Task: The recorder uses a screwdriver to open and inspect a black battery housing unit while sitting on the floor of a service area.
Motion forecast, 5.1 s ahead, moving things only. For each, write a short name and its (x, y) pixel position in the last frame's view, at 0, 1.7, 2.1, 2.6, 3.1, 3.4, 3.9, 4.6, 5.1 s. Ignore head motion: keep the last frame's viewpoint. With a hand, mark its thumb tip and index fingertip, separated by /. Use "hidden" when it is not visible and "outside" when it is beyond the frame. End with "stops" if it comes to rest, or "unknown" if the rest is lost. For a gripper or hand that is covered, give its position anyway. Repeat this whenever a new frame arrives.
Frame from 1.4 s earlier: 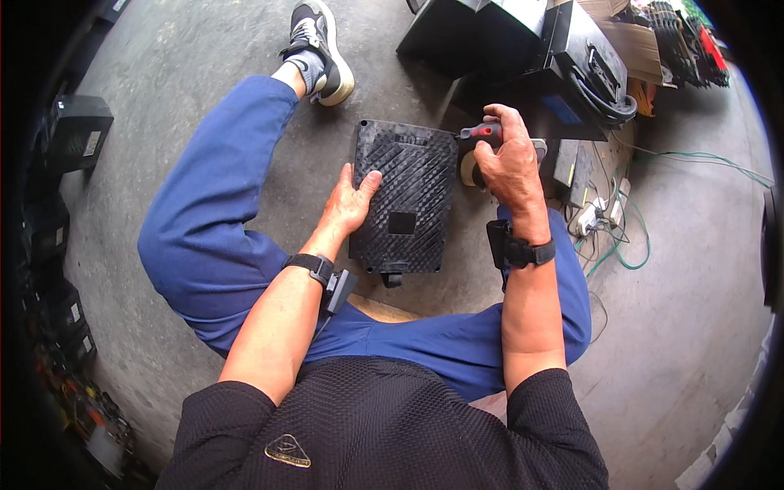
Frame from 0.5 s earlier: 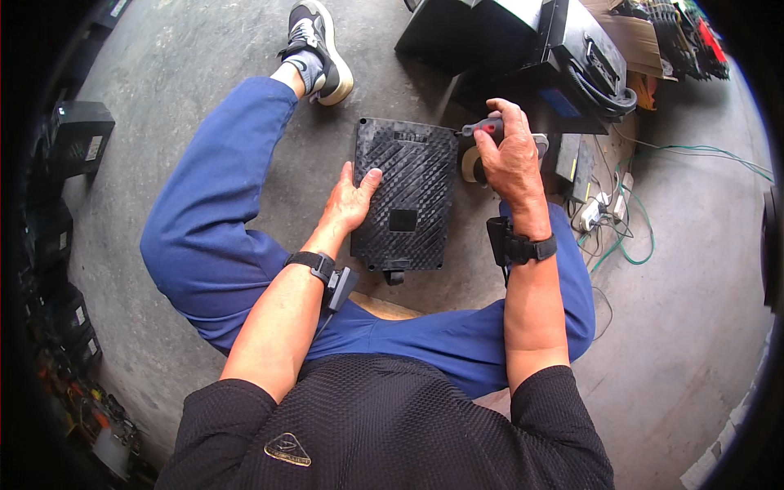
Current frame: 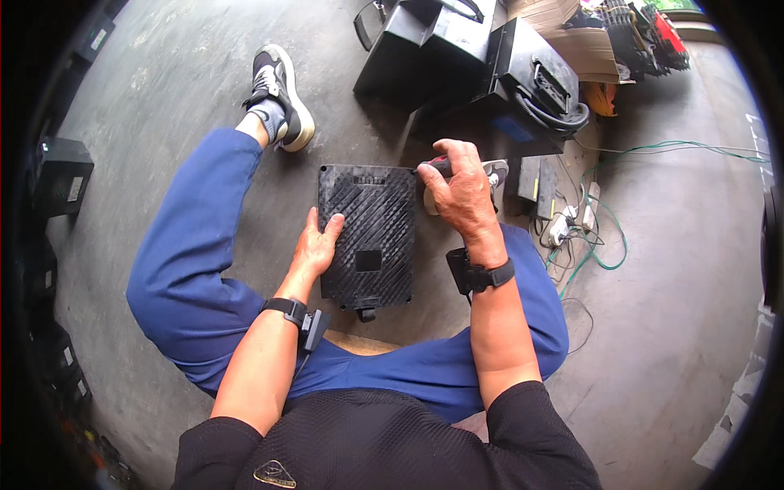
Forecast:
gray and red screwdriver: (430, 167) (463, 161) (453, 164) (436, 164) stops
right hand: (438, 170)/(439, 144) (472, 160)/(483, 137) (459, 163)/(469, 139) (438, 165)/(448, 142) (442, 166)/(449, 144) (440, 160)/(447, 139) (448, 163)/(452, 140) (436, 169)/(444, 142) (430, 169)/(441, 142)

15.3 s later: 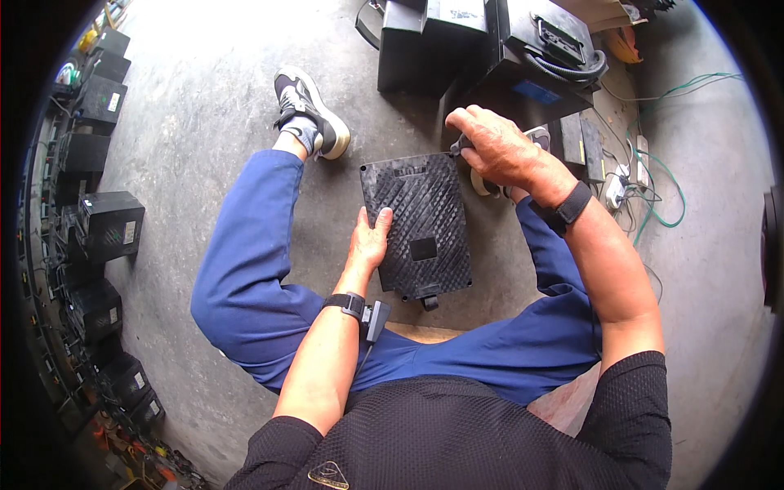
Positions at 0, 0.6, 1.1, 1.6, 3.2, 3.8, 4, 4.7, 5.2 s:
gray and red screwdriver: (461, 145) (462, 140) (458, 145) (461, 144) (464, 146) (486, 135) (487, 135) (588, 78) (561, 135)
small metal screw: hidden hidden hidden hidden hidden hidden hidden (495, 75) (450, 136)
right hand: (467, 149)/(459, 127) (467, 147)/(460, 122) (474, 146)/(458, 127) (465, 148)/(454, 123) (471, 153)/(467, 135) (498, 139)/(493, 118) (501, 138)/(497, 116) (622, 90)/(621, 68) (609, 145)/(603, 120)

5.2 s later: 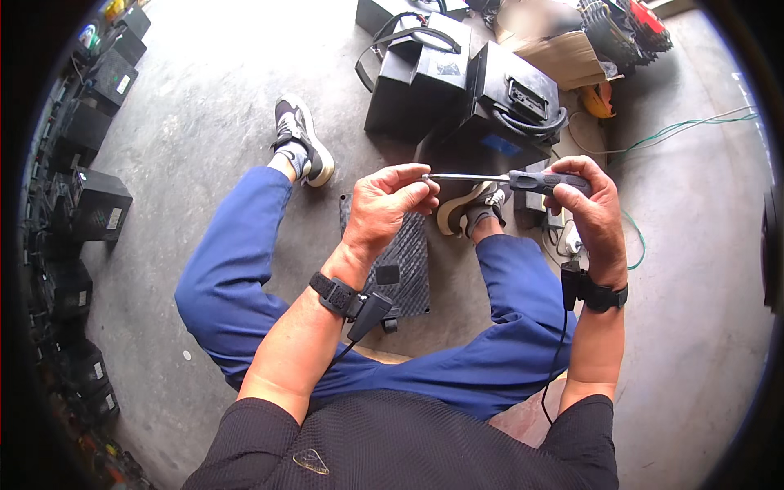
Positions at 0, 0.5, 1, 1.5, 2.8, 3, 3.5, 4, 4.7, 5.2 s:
black ribbed battery housing: (390, 260) (390, 260) (390, 260) (390, 260) (380, 252) (380, 253) (389, 250) (391, 251) (392, 250) (397, 246)
gray and red screwdriver: (517, 180) (532, 209) (542, 240) (542, 240) (496, 258) (491, 257) (472, 253) (418, 320) (400, 328) (373, 326)
left hand: (422, 185)/(427, 169) (431, 159)/(433, 156) (505, 92)/(506, 87) (514, 98)/(519, 94) (337, 226)/(330, 231) (336, 227)/(332, 231) (339, 242)/(348, 258) (338, 246)/(353, 263) (340, 242)/(349, 250) (351, 240)/(361, 249)
right hand: (556, 188)/(554, 168) (554, 222)/(553, 206) (555, 255)/(556, 237) (554, 256)/(557, 238) (510, 250)/(510, 247) (505, 248)/(505, 247) (492, 241)/(489, 239) (438, 336)/(435, 312) (416, 345)/(414, 323) (391, 347)/(379, 332)

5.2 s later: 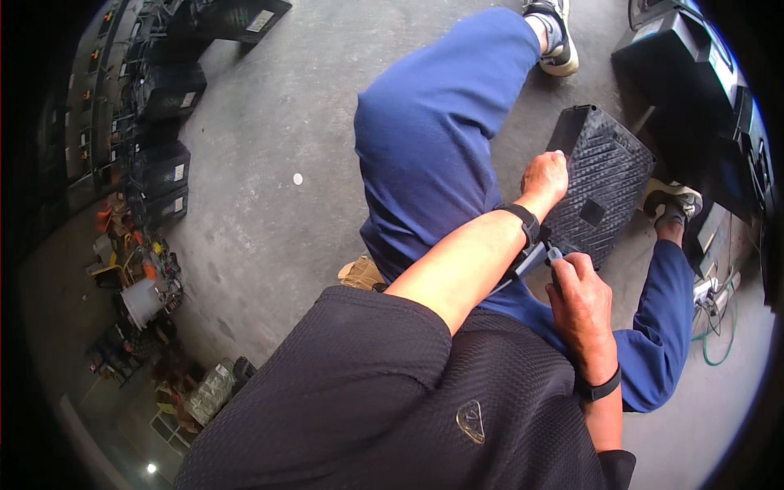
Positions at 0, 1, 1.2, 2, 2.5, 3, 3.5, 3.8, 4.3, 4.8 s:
black ribbed battery housing: (598, 186) (597, 186) (600, 187) (598, 182) (599, 184) (584, 182) (566, 176) (582, 178) (603, 173) (605, 172)
left hand: (558, 150)/(557, 164) (557, 148)/(556, 163) (558, 149)/(557, 164) (557, 150)/(556, 164) (555, 152)/(550, 165) (535, 143)/(532, 155) (515, 155)/(514, 171) (523, 152)/(520, 172) (541, 166)/(542, 161) (545, 194)/(540, 171)
right hand: (555, 288)/(558, 267) (553, 278)/(560, 254) (554, 281)/(560, 264) (559, 285)/(569, 262) (560, 275)/(562, 271) (538, 273)/(543, 265) (524, 260)/(530, 258) (531, 251)/(536, 247) (559, 232)/(580, 222) (565, 238)/(585, 227)

